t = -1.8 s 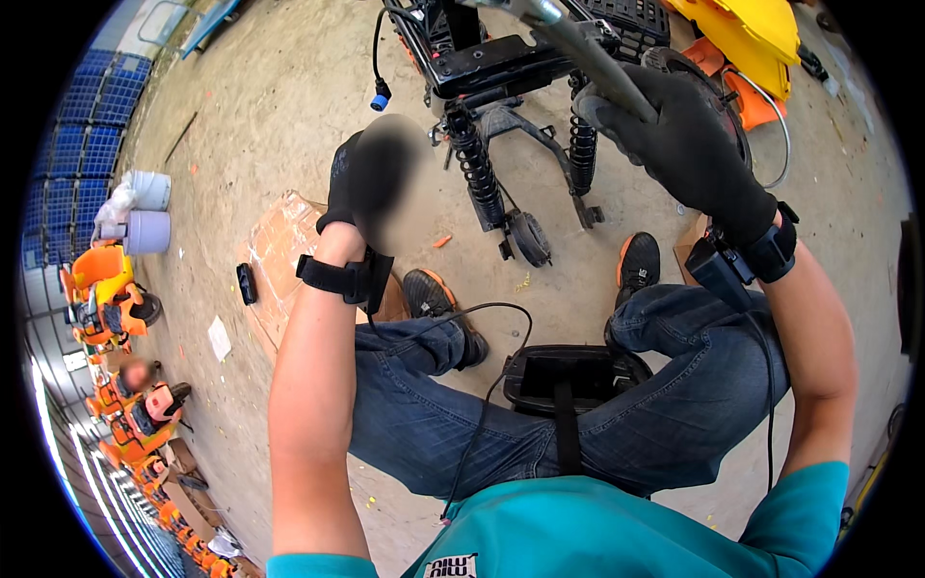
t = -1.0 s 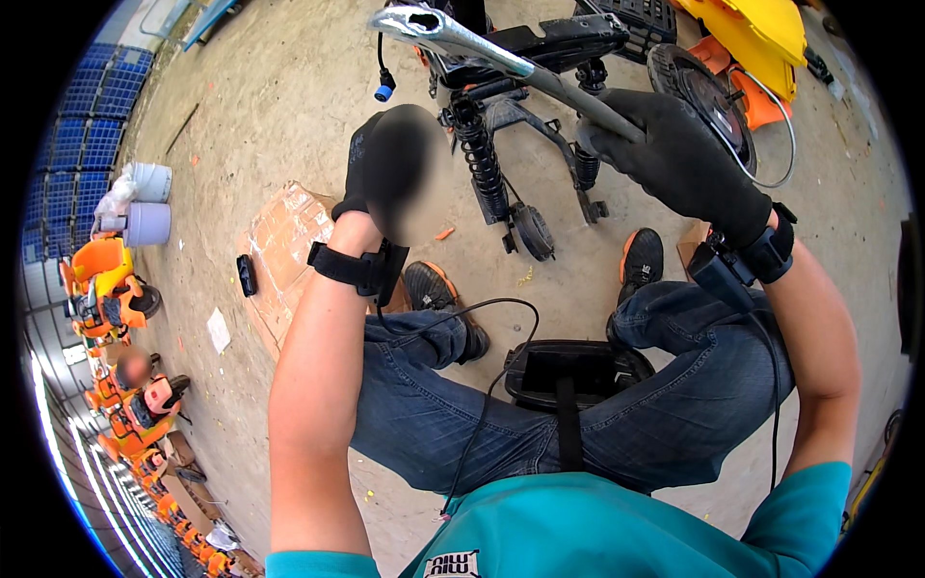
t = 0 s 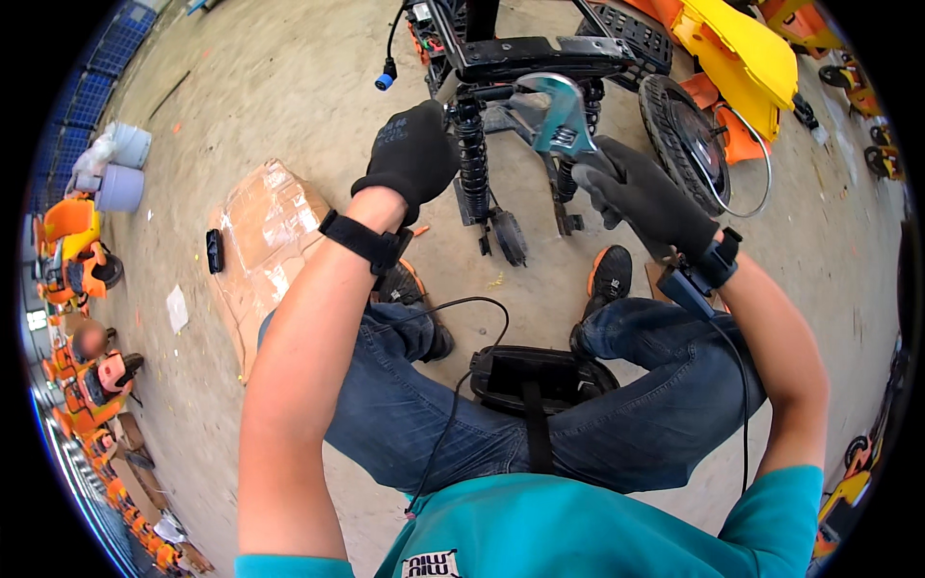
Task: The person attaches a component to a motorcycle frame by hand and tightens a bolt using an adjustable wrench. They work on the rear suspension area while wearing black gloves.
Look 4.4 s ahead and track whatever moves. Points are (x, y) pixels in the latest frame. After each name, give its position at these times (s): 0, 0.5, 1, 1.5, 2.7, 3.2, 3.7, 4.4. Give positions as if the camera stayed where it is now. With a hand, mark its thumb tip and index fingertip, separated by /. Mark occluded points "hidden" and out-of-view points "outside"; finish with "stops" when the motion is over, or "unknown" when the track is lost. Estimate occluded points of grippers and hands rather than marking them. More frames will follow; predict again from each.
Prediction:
large adjustable wrench: (578, 144) (560, 152) (546, 151) (561, 195) stops
left hand: (450, 137)/(441, 124) (452, 134)/(451, 120) (450, 136)/(452, 121) (449, 135)/(454, 119) stops
right hand: (593, 175)/(584, 157) (566, 158)/(568, 164) (546, 152)/(547, 140) (531, 170)/(534, 160) (522, 169)/(527, 157) (510, 147)/(518, 148) (506, 146)/(517, 137) (500, 139)/(519, 143)

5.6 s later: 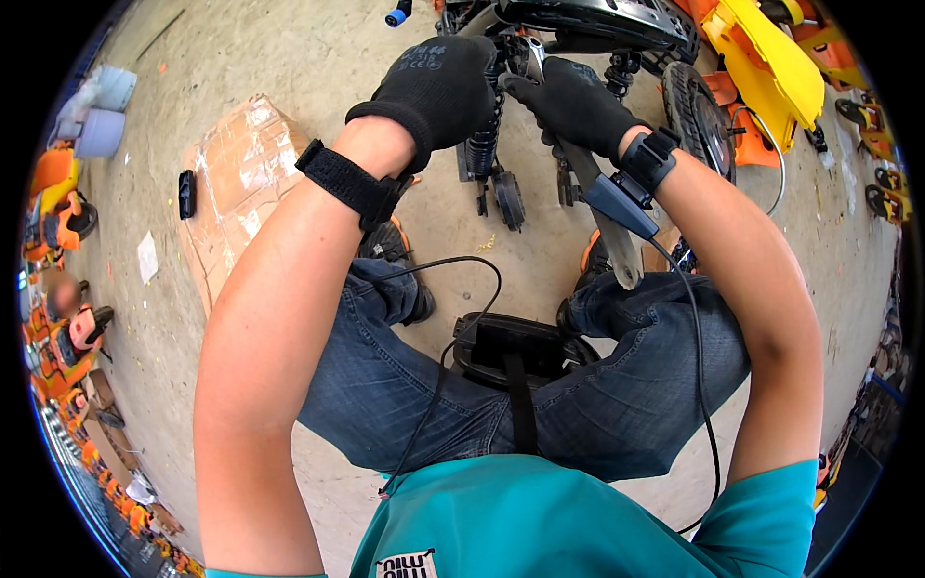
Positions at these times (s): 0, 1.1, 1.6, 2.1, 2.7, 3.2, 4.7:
large adjustable wrench: (577, 159) (582, 159) (579, 160) (577, 161) (562, 168) (557, 169) (555, 166)

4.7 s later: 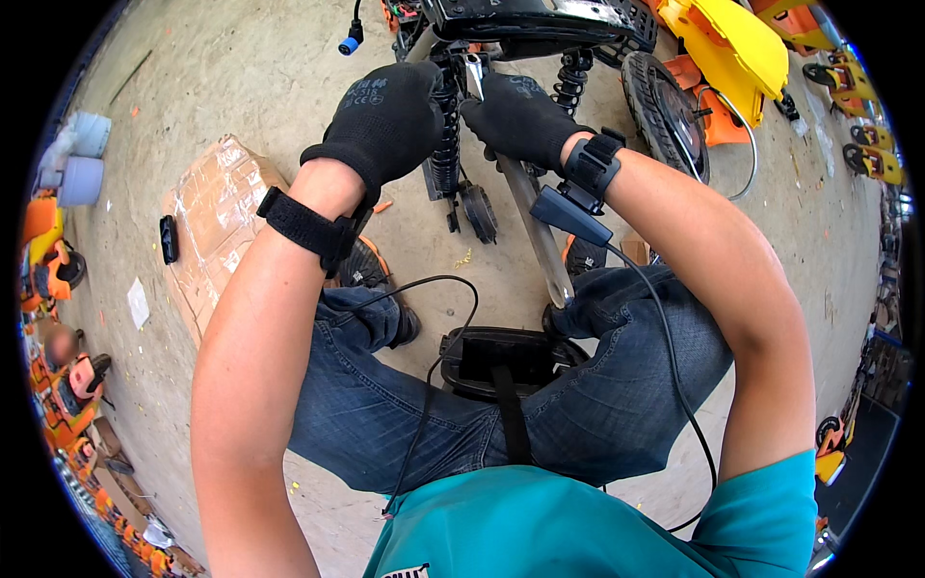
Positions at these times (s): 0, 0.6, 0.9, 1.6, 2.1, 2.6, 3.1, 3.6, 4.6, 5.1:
large adjustable wrench: (516, 176) (514, 176) (516, 175) (514, 175) (516, 171) (519, 175) (522, 168) (523, 157) (534, 147) (540, 141)
small silver wrench: hidden hidden hidden hidden (416, 79) (421, 84) (415, 78) (421, 96) (408, 88) (407, 56)
left hand: (424, 103)/(428, 87) (424, 103)/(433, 87) (426, 106)/(435, 90) (433, 107)/(436, 80) (441, 99)/(421, 101) (440, 95)/(430, 107) (424, 91)/(429, 99) (443, 125)/(458, 120) (397, 89)/(397, 85) (382, 38)/(386, 31)
right hand: (468, 109)/(486, 119) (470, 107)/(488, 107) (470, 108)/(489, 114) (470, 107)/(488, 109) (479, 135)/(483, 143) (490, 153)/(494, 165) (521, 198)/(488, 162) (521, 176)/(495, 166) (540, 196)/(518, 164) (564, 213)/(525, 155)

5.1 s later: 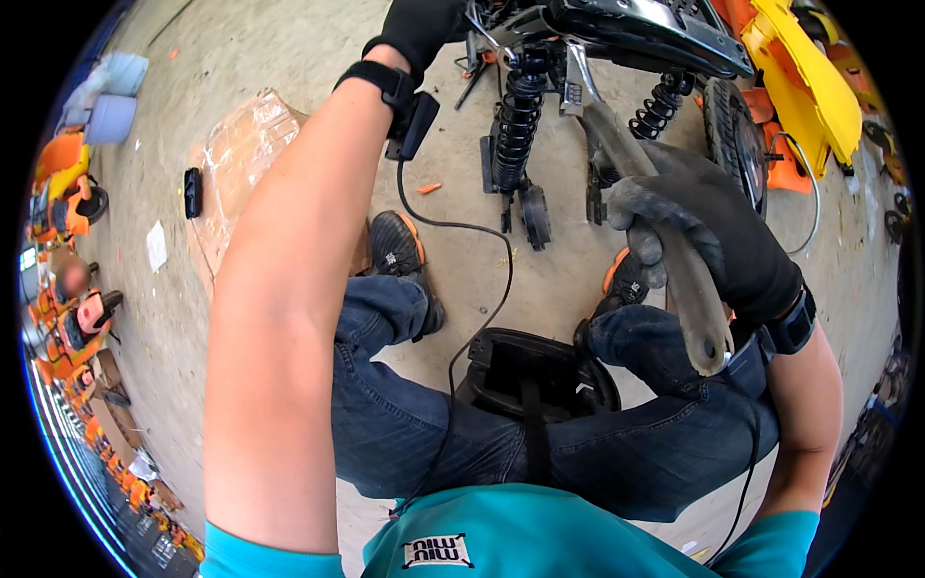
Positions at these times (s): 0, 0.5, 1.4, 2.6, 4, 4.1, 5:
small silver wrench: (484, 32) (493, 57) (509, 109) outside (491, 100) (487, 92) (469, 32)
left hand: (458, 7)/outside outside (512, 157)/(506, 137) outside (486, 131)/(484, 124) (483, 116)/(478, 106) (459, 6)/outside
right hand: (651, 269)/(624, 193) (657, 220)/(628, 181) (660, 200)/(628, 190) (648, 242)/(631, 211) (637, 202)/(618, 201) (630, 201)/(616, 194) (640, 201)/(624, 199)

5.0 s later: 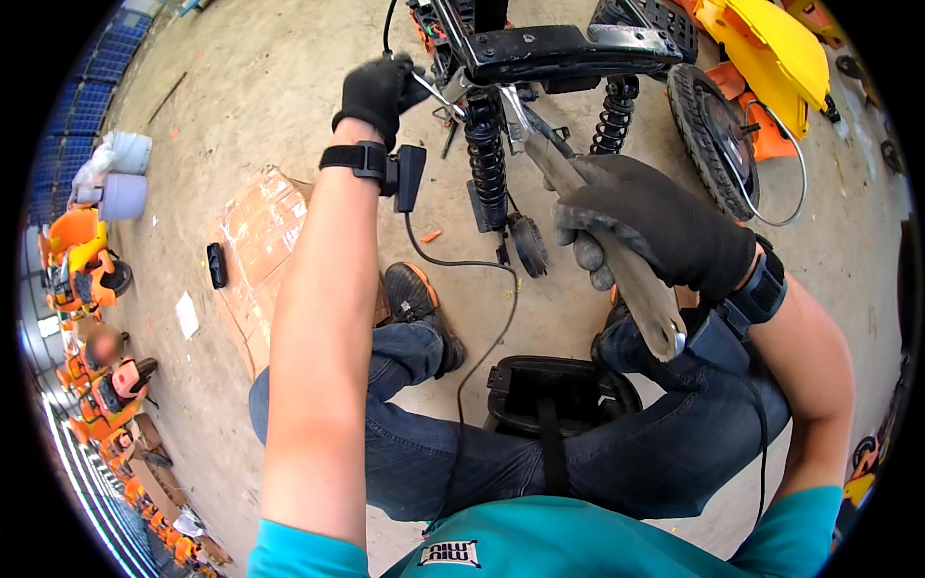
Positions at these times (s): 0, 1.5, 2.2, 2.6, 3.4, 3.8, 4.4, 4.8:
large adjustable wrench: (585, 202) (572, 205) (574, 205) (576, 210) stops
small silver wrench: (431, 90) (461, 154) (449, 161) (425, 155) (446, 108) (453, 125) (463, 151) (457, 132)
left hand: (416, 68)/(416, 57) (479, 192)/(485, 186) (448, 191)/(447, 194) (404, 157)/(400, 165) (428, 82)/(416, 98) (448, 92)/(426, 109) (477, 182)/(466, 190) (482, 173)/(489, 177)
right hand: (577, 218)/(570, 218) (567, 230)/(569, 223) (560, 226)/(566, 237) (578, 237)/(564, 227) (565, 223)/(570, 239) (562, 217)/(566, 242) (575, 218)/(562, 225) (573, 222)/(562, 236)

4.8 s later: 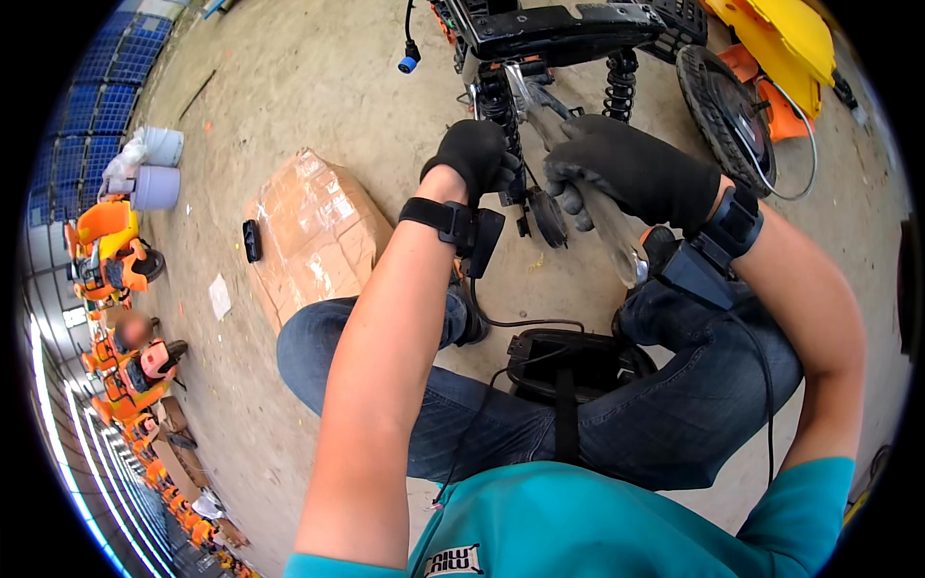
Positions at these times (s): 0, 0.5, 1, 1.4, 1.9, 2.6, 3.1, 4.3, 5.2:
small silver wrench: (476, 108) (482, 118) (482, 112) (485, 111) (460, 128) (462, 97) hidden hidden (477, 109)
left hand: (500, 144)/(506, 148) (515, 141)/(506, 133) (521, 130)/(499, 122) (518, 130)/(497, 125) (486, 148)/(486, 149) (426, 127)/(425, 125) (427, 115)/(425, 110) (488, 87)/(486, 79) (497, 145)/(479, 134)
right hand: (572, 172)/(564, 185) (572, 193)/(557, 185) (559, 178)/(568, 191) (563, 178)/(570, 187) (581, 188)/(558, 178) (559, 164)/(570, 187) (554, 167)/(565, 193) (553, 169)/(565, 195) (580, 185)/(556, 177)

